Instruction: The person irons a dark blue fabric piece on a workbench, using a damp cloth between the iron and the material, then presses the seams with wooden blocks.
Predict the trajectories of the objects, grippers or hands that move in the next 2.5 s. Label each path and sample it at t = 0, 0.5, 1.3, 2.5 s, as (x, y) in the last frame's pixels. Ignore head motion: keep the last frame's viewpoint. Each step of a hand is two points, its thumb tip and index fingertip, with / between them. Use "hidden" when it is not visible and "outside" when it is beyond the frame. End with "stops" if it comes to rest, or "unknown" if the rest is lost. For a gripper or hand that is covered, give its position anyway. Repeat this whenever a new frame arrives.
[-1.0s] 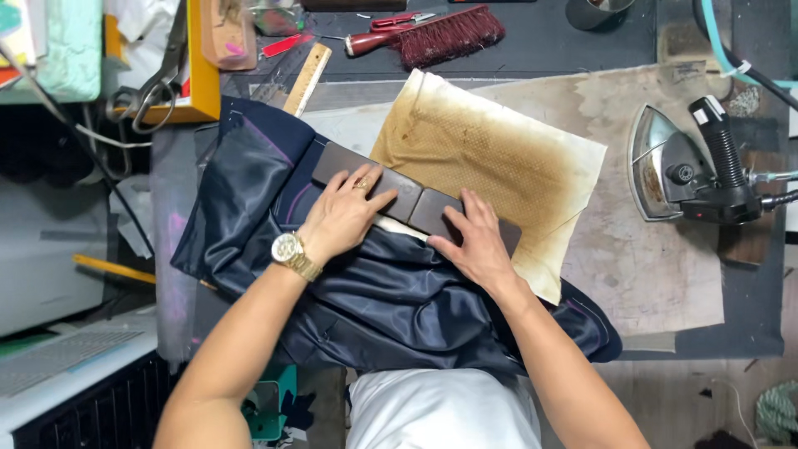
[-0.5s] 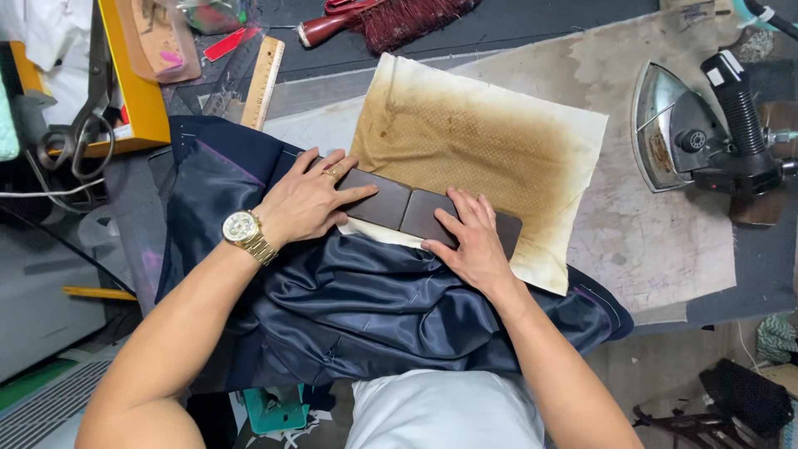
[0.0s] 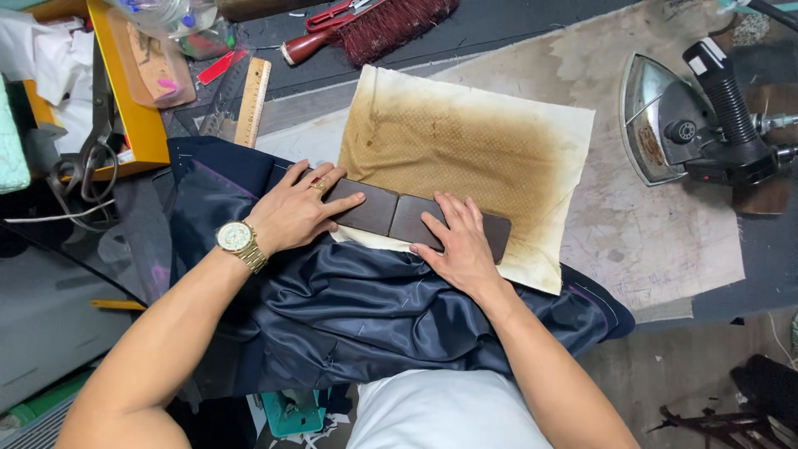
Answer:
dark wooden block: (342, 203) (346, 87) (344, 88) (339, 89)
dark wooden block: (450, 228) (450, 226) (551, 198) (549, 195)
scorched cream pressing cloth: (465, 166) (466, 168) (465, 104) (465, 104)
left hand: (336, 227)/(362, 198) (413, 180)/(405, 169) (340, 125)/(343, 77) (375, 218)/(383, 207)
right hand: (411, 248)/(423, 217) (419, 250)/(424, 220) (514, 212)/(530, 188) (417, 253)/(424, 234)

